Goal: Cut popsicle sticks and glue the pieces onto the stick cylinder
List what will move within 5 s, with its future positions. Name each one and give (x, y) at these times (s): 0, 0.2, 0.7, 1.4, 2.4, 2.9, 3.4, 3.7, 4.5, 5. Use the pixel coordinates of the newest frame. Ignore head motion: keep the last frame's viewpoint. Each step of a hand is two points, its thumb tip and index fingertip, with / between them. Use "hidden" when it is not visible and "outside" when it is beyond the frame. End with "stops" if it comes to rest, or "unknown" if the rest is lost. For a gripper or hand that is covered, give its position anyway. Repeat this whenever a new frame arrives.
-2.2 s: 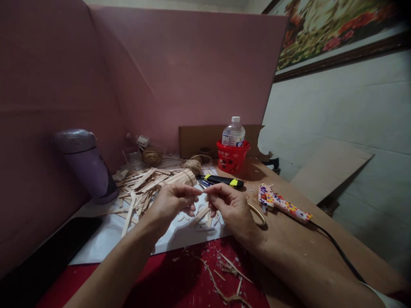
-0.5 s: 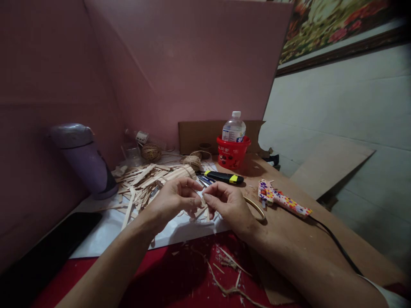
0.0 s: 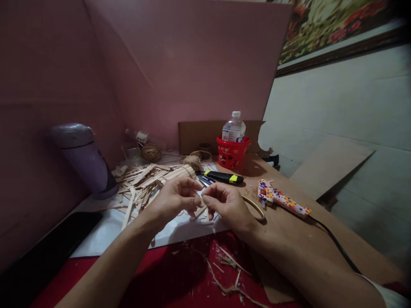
left hand: (205, 202)/(202, 192) (207, 202)/(203, 192) (206, 204)/(202, 193) (206, 202)/(203, 195) (204, 196)/(201, 188) (203, 196)/(202, 189) (201, 187)/(199, 185) (202, 188)/(202, 191) (205, 187)/(202, 193) (207, 188)/(204, 195)
right hand: (201, 197)/(204, 198) (200, 197)/(204, 198) (198, 199)/(201, 198) (199, 200)/(202, 199) (203, 192)/(204, 200) (199, 201)/(204, 207) (198, 195)/(203, 203) (201, 187)/(203, 197) (201, 191)/(203, 202) (200, 193)/(201, 203)

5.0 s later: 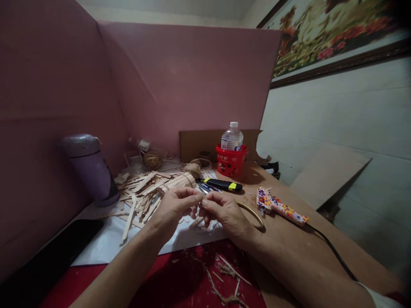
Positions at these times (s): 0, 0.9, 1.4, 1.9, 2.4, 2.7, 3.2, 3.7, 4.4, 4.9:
left hand: (207, 196)/(204, 202) (199, 197)/(197, 197) (206, 201)/(202, 204) (207, 204)/(208, 207) (207, 202)/(207, 205) (208, 203)/(207, 205) (209, 202)/(209, 204) (210, 202)/(208, 204) (198, 190)/(195, 197) (170, 171)/(170, 176)
right hand: (200, 200)/(201, 210) (202, 199)/(203, 204) (203, 196)/(206, 200) (205, 198)/(208, 201) (205, 198)/(207, 200) (204, 198)/(208, 202) (206, 198)/(209, 200) (206, 198)/(208, 201) (203, 220)/(196, 222) (206, 202)/(203, 207)

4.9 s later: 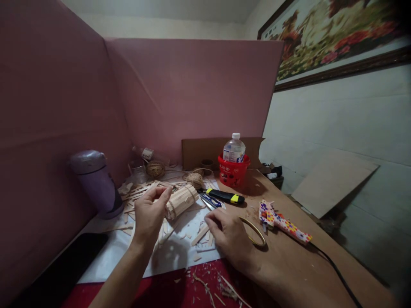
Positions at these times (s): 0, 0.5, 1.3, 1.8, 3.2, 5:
popsicle stick cylinder with twine bands: (181, 200) (182, 198) (180, 198) (182, 198) (182, 198) (187, 195)
left hand: (174, 189)/(173, 193) (185, 203)/(183, 205) (185, 195)/(184, 198) (205, 215)/(202, 223) (189, 197)/(187, 199) (187, 197)/(192, 184)
right hand: (209, 219)/(206, 224) (225, 199)/(222, 204) (233, 192)/(231, 196) (222, 201)/(220, 206) (221, 203)/(218, 208) unknown

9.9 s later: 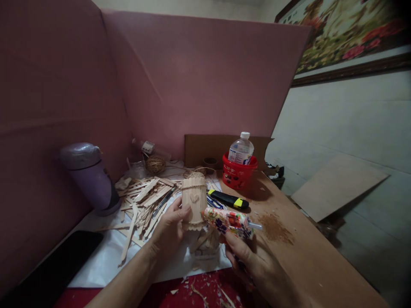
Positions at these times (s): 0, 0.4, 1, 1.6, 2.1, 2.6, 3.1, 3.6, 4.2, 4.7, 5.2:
popsicle stick cylinder with twine bands: (194, 203) (193, 201) (193, 201) (195, 202) (178, 189) (173, 188) (175, 190) (176, 190) (180, 192) (199, 207) (201, 209)
floral patterned hot glue gun: (228, 221) (228, 220) (228, 221) (256, 204) (279, 229) (282, 241) stops
left hand: (192, 205)/(196, 193) (191, 205)/(195, 191) (192, 205)/(196, 191) (191, 202)/(197, 195) (172, 190)/(179, 183) (167, 188)/(175, 182) (170, 190)/(178, 183) (172, 191)/(179, 185) (175, 193)/(181, 185) (196, 206)/(204, 201) (198, 209)/(205, 204)
right hand: (228, 245)/(223, 260) (228, 244)/(226, 263) (229, 237)/(232, 266) (246, 217)/(240, 235) (277, 231)/(275, 216) (207, 266)/(201, 273) (217, 261)/(216, 265) (212, 261)/(212, 263) (209, 258)/(209, 259) (210, 211)/(206, 212) (212, 213)/(204, 217)

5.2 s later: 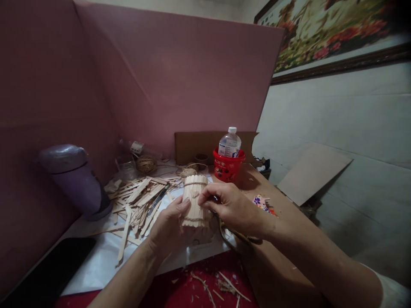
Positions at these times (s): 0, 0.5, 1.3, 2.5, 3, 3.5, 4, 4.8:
right hand: (207, 203)/(199, 207) (206, 202)/(198, 206) (205, 202)/(198, 206) (204, 209)/(208, 208) (202, 211)/(207, 210) (203, 212)/(206, 206) (202, 215)/(208, 206) (210, 209)/(209, 209)

